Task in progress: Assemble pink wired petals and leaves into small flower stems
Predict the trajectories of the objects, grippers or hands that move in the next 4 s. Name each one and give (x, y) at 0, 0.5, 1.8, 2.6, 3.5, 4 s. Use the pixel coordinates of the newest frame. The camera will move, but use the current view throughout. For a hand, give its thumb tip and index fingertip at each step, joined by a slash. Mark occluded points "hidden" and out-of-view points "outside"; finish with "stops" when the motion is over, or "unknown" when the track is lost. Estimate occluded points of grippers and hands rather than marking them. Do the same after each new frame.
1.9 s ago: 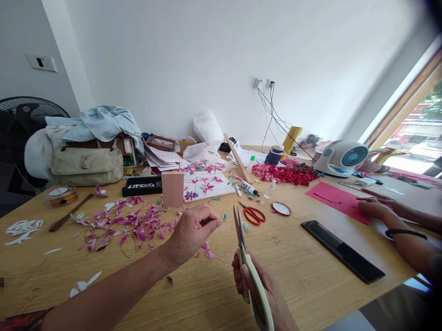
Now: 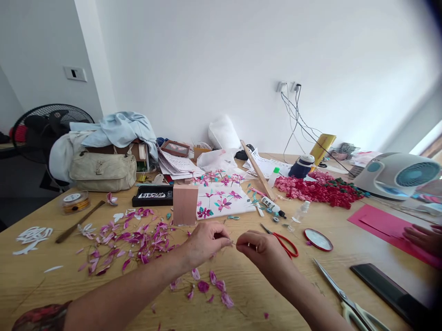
teal leaf on a wire stem: (233, 245) (228, 244) (254, 277) (251, 274) (234, 255) (224, 221)
left hand: (231, 242)/(231, 247) (231, 238)/(226, 243) (250, 285)/(258, 290) (249, 282)/(254, 289) (237, 251)/(241, 253) (223, 230)/(231, 217)
right hand: (239, 247)/(236, 254) (230, 249)/(231, 254) (239, 201)/(239, 205) (239, 203)/(238, 205) (239, 203)/(239, 207) (228, 229)/(225, 225)

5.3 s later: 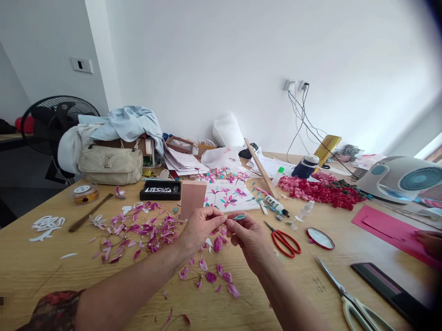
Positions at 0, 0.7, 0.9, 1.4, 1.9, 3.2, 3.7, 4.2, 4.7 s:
teal leaf on a wire stem: (239, 217) (243, 216) (240, 214) (241, 217) (243, 218) (243, 221) (252, 212) (247, 211) (245, 211)
left hand: (228, 215)/(225, 222) (228, 217)/(227, 225) (233, 222)/(228, 227) (231, 226)/(228, 228) (232, 225)/(228, 230) (230, 223)/(226, 229) (244, 246)/(250, 244) (249, 229)/(247, 220) (245, 225)/(245, 217)
right hand: (228, 221)/(228, 222) (237, 216)/(238, 222) (234, 218)/(235, 224) (233, 220)/(232, 226) (232, 223)/(232, 225) (233, 223)/(233, 226) (252, 205)/(254, 207) (248, 201)/(248, 205) (246, 202)/(246, 206)

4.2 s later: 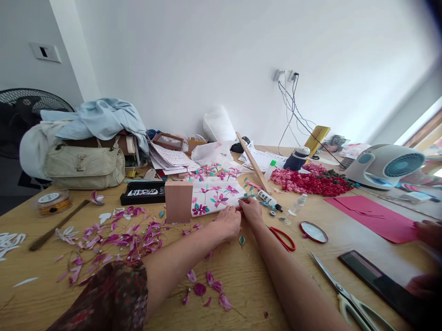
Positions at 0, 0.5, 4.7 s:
left hand: (241, 229)/(239, 218) (237, 224)/(236, 216) outside
right hand: (239, 197)/(240, 202) (238, 199)/(238, 203) (218, 241)/(215, 237)

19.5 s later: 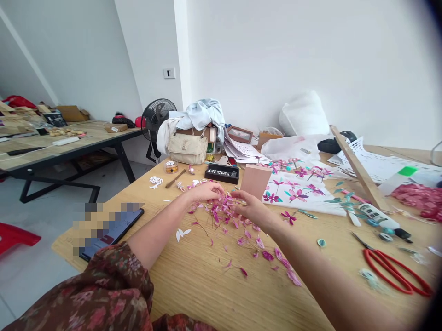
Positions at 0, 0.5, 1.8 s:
left hand: (221, 199)/(225, 198) (219, 200)/(225, 201) (244, 195)/(248, 196)
right hand: (231, 207)/(228, 198) (230, 202)/(229, 203) (230, 194)/(230, 197)

